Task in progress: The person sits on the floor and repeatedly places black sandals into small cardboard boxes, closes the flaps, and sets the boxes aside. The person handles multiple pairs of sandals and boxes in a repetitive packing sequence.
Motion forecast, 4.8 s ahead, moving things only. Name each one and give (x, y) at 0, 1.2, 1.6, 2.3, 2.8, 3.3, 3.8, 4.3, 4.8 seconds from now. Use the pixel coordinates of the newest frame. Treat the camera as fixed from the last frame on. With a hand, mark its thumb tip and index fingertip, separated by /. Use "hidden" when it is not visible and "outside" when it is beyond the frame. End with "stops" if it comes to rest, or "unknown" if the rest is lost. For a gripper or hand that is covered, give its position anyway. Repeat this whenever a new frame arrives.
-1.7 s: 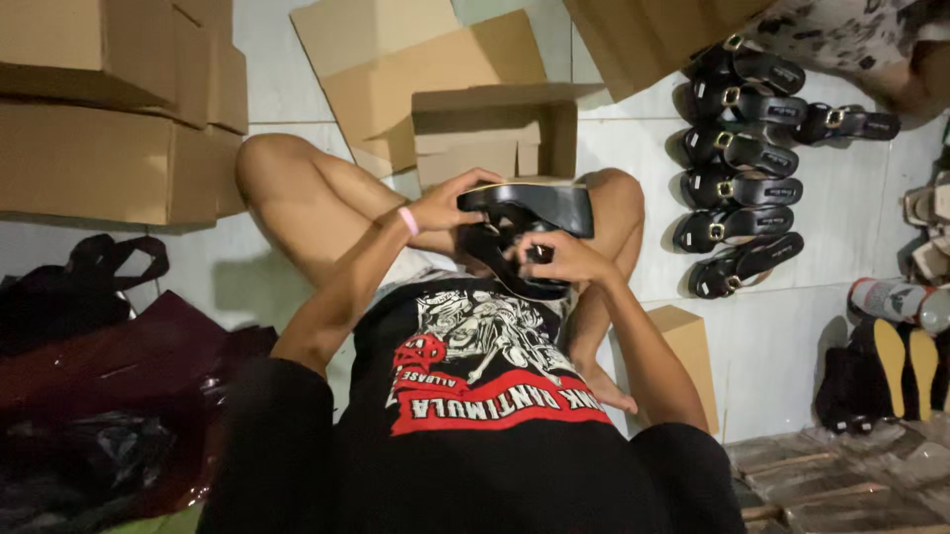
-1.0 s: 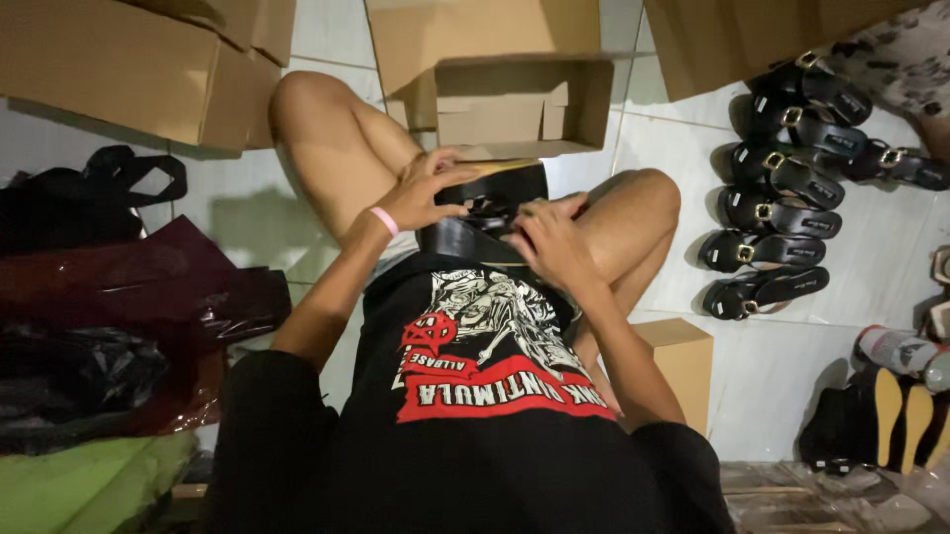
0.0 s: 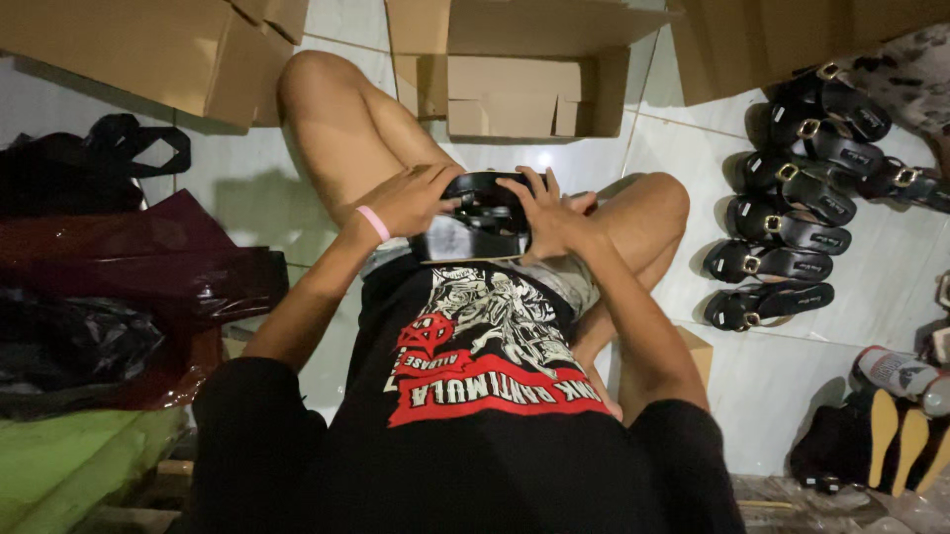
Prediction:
pair of black wedge sandals: (475, 218) (490, 216) (535, 132) (507, 109) (489, 138) (505, 112) (511, 107) (507, 107) (500, 109)
small cardboard shoe box: (534, 82) (534, 82) (534, 82) (534, 82) (534, 82) (534, 82) (534, 82) (534, 82) (497, 102)
left hand: (457, 213)/(464, 176) (452, 259)/(483, 163) (492, 190)/(532, 89) (465, 155)/(505, 50) (457, 169)/(460, 117) (466, 148)/(508, 71) (464, 99)/(516, 46) (427, 103)/(418, 37) (453, 131)/(420, 38)
right hand: (527, 265)/(507, 184) (514, 266)/(500, 194) (566, 207)/(560, 124) (538, 171)/(523, 85) (500, 191)/(507, 109) (502, 165)/(518, 88) (518, 153)/(525, 95) (599, 144)/(629, 104) (555, 168)/(599, 128)

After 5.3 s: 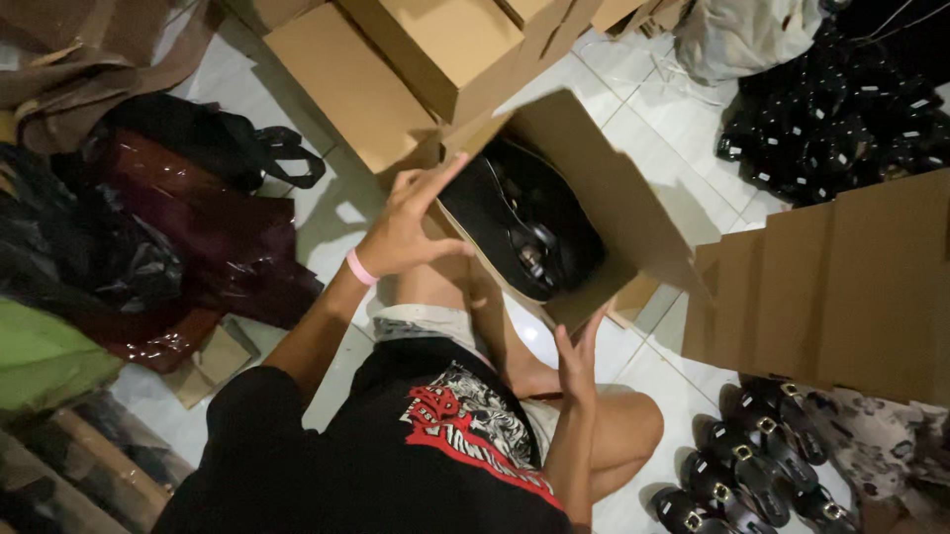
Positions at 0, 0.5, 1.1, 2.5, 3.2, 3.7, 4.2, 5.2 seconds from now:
pair of black wedge sandals: (522, 220) (643, 367) outside outside stops
small cardboard shoe box: (542, 215) (721, 376) outside outside stops
small cardboard shoe box: hidden hidden (620, 275) (608, 262) (586, 273) (577, 270) (574, 287) (598, 305)
left hand: (468, 257)/(461, 158) (554, 376)/(600, 301) outside (560, 254)/(558, 195) (550, 266)/(567, 248) (552, 250)/(584, 236) (551, 262)/(553, 245) (566, 233)/(570, 220)
right hand: (557, 326)/(603, 293) (657, 460)/(687, 459) outside (604, 341)/(615, 333) (618, 303)/(641, 301) (587, 304)/(596, 293) (606, 302)/(645, 293) (672, 448)/(704, 471)

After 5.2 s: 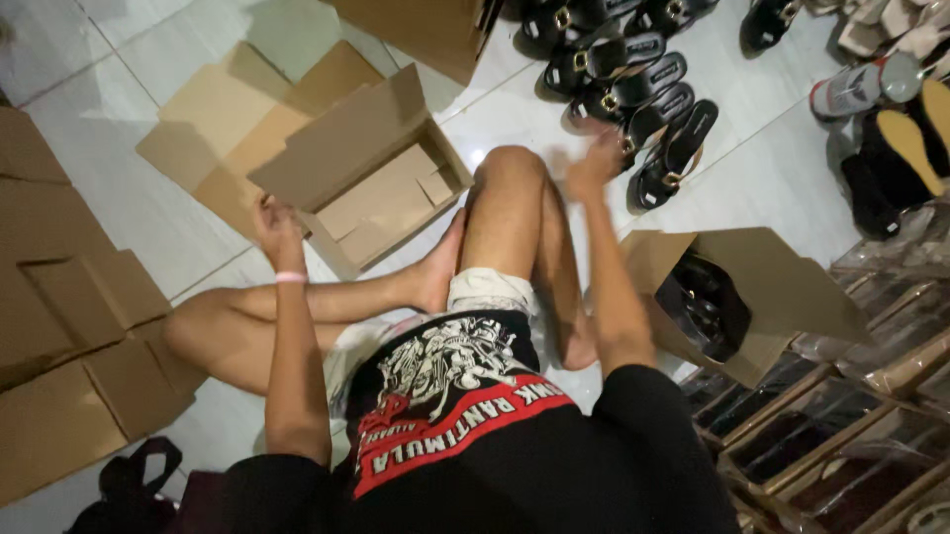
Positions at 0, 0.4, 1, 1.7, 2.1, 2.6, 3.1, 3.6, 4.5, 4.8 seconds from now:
pair of black wedge sandals: (662, 141) (642, 144) (471, 204) (358, 314) (349, 327) (324, 359) (323, 350) (329, 350) (377, 204) (384, 204)
left hand: (279, 196)/(266, 183) (275, 256)/(268, 252) (410, 255)/(398, 228) (324, 340)/(301, 314) (318, 357)/(291, 324) (297, 379)/(270, 354) (359, 405)/(278, 358) (358, 412)/(280, 351) (357, 238)/(347, 169) (346, 215)/(350, 179)
right hand: (550, 145)/(584, 117) (591, 159)/(625, 137) (483, 266)/(517, 219) (419, 337)/(388, 305) (418, 327)/(386, 319) (383, 361)/(363, 361) (390, 332)/(312, 313) (397, 333)/(325, 321) (431, 235)/(395, 169) (439, 206)/(421, 180)

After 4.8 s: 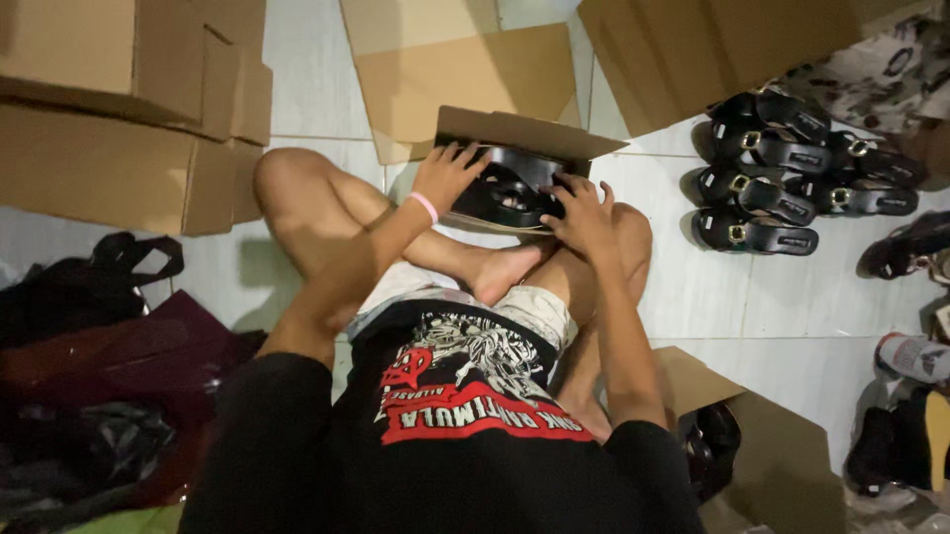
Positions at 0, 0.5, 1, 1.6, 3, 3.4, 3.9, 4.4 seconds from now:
pair of black wedge sandals: (508, 188) (508, 184) (777, 491) (755, 493) stops
small cardboard shoe box: (514, 174) (516, 171) (800, 496) (761, 471) stops
small cardboard shoe box: (468, 82) (468, 82) (468, 82) (460, 85) (481, 161) (482, 164) (490, 183) (485, 187)
left hand: (464, 174)/(493, 148) (461, 190)/(444, 144) (669, 464)/(745, 409) (426, 135)/(453, 112) (439, 172)/(459, 144) (439, 166)/(455, 168) (458, 198)/(449, 171) (426, 143)/(412, 123)
right hand: (546, 221)/(548, 190) (571, 206)/(595, 182) outside outside (514, 174)/(521, 157) (518, 196)/(521, 176) (546, 169)/(566, 143) (548, 184)/(572, 180)

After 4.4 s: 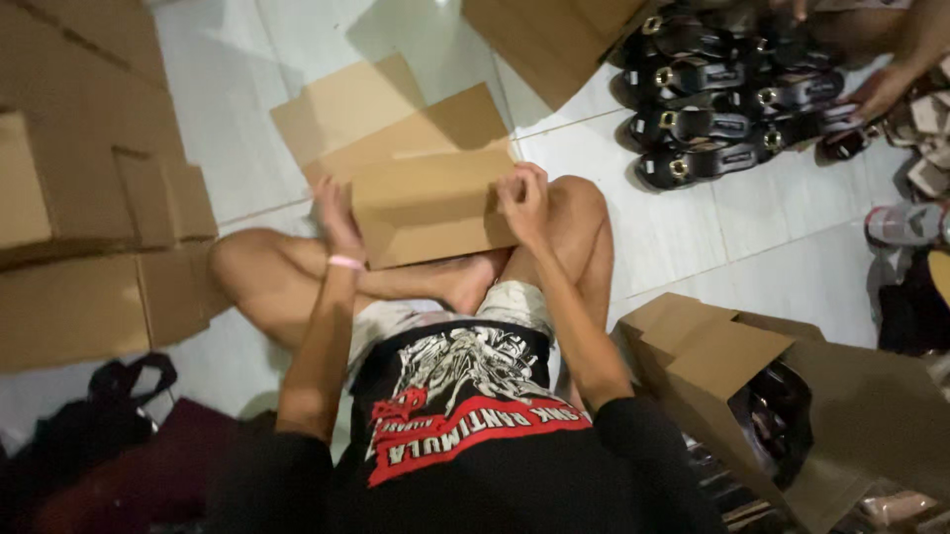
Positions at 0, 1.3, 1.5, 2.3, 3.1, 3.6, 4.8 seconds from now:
pair of black wedge sandals: (693, 144) (604, 176) (488, 240) (330, 358) (342, 362) (349, 354) (450, 184)
small cardboard shoe box: (433, 208) (432, 165) stops
left hand: (363, 187)/(345, 173) (469, 250)/(480, 226) (456, 285)/(447, 252) (300, 351)/(285, 322) (346, 405)/(291, 364) (374, 415)/(297, 357) (440, 218)/(425, 164)
right hand: (490, 185)/(511, 174) (570, 210)/(601, 191) (479, 311)/(491, 265) (406, 377)/(361, 352) (417, 332)/(399, 317) (431, 346)/(340, 305) (506, 213)/(473, 139)

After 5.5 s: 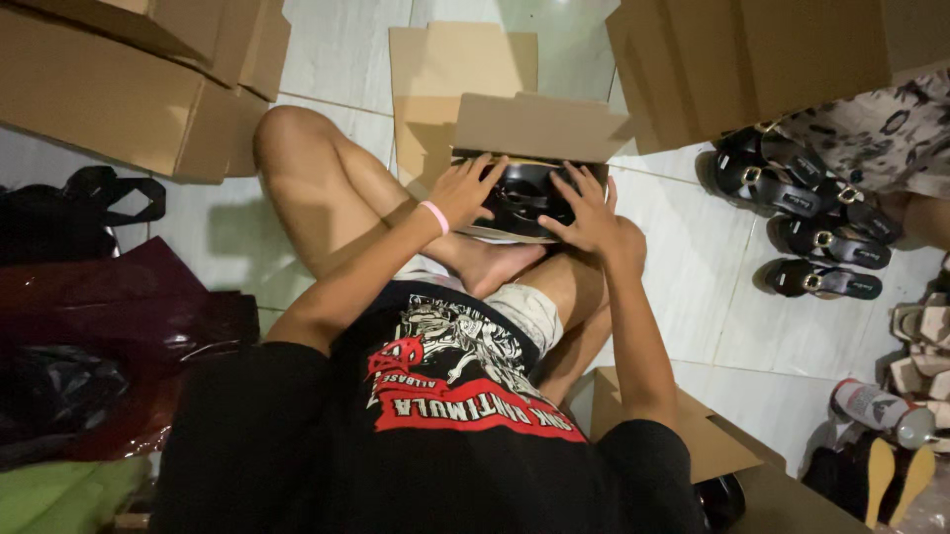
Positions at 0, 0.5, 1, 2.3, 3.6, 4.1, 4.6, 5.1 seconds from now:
pair of black wedge sandals: (525, 197) (518, 194) (648, 257) (712, 317) stops
small cardboard shoe box: (530, 175) (530, 177) (661, 257) (728, 318) stops
small cardboard shoe box: (442, 86) (442, 86) (442, 86) (540, 108) (511, 174) (515, 192) (501, 173) (508, 139)
left hand: (485, 210)/(500, 162) (466, 190)/(441, 148) (563, 286)/(575, 221) (469, 183)/(494, 172) (471, 161)/(481, 164) (475, 193)/(475, 162) (435, 117)/(424, 89) (468, 68)/(456, 75)
right hand: (542, 222)/(556, 175) (575, 197)/(611, 170) (732, 303)/(735, 301) (522, 225)/(522, 187) (532, 213)/(542, 190) (572, 191)/(594, 162) (554, 190)/(582, 184) (598, 186)/(634, 165)

